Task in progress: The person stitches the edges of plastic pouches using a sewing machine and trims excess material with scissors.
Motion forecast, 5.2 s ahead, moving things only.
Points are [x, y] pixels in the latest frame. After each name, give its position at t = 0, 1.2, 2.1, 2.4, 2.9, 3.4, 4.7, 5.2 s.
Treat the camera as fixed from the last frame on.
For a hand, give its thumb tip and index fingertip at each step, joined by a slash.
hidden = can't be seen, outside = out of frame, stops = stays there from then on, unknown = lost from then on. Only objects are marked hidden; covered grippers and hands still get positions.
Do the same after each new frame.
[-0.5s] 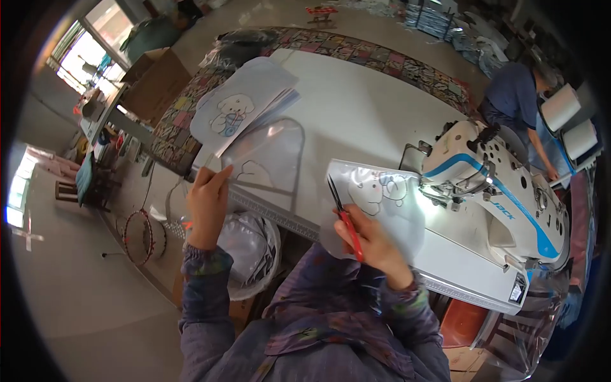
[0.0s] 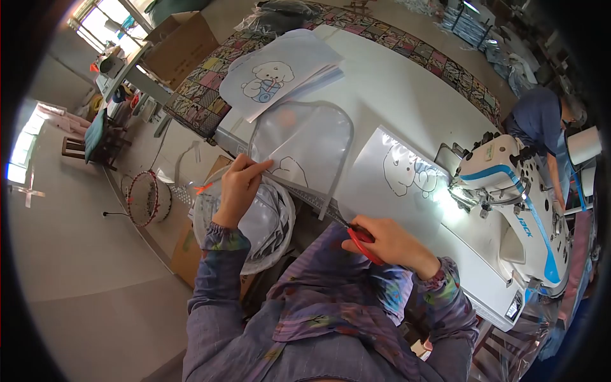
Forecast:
red-handled scissors: [351, 229] [485, 248] [493, 252] stops
translucent plastic pouch with puppy print: [396, 183] [396, 183] [418, 156] [419, 148] [417, 175] [426, 164] [435, 161] [442, 134]
left hand: [257, 174]/[268, 161] [383, 210]/[397, 196] [413, 191]/[425, 180] [416, 178]/[428, 170] [414, 218]/[426, 198] [417, 205]/[429, 197] [410, 179]/[420, 171] [289, 93]/[284, 87]
right hand: [344, 246]/[356, 232] [485, 259]/[494, 245] [444, 223]/[446, 201] [440, 222]/[445, 195] [444, 222]/[447, 199] [445, 222]/[446, 201] [441, 237]/[441, 221] [451, 218]/[452, 195]

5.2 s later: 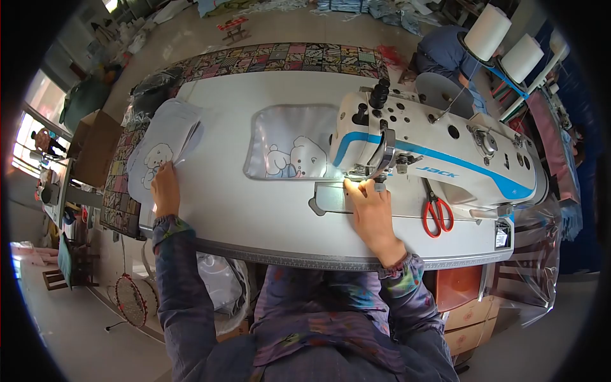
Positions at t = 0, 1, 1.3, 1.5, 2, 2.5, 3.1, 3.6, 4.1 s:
translucent plastic pouch with puppy print: [162, 153] [162, 156] [257, 222] [282, 236] [292, 224] [295, 212] [300, 179] [299, 159] [289, 161]
left hand: [174, 169]/[169, 165] [175, 186]/[170, 186] [299, 241]/[304, 221] [318, 231]/[321, 215] [334, 211]/[343, 184] [333, 201]/[336, 186] [320, 224]/[333, 216] [325, 197]/[338, 191] [337, 198]/[347, 186]
right hand: [361, 202]/[347, 181] [326, 234]/[317, 216] [307, 227]/[300, 207] [335, 215]/[332, 204] [343, 214]/[343, 195] [346, 219]/[346, 200] [344, 213]/[344, 198] [343, 201]/[344, 187] [347, 201]/[347, 187]

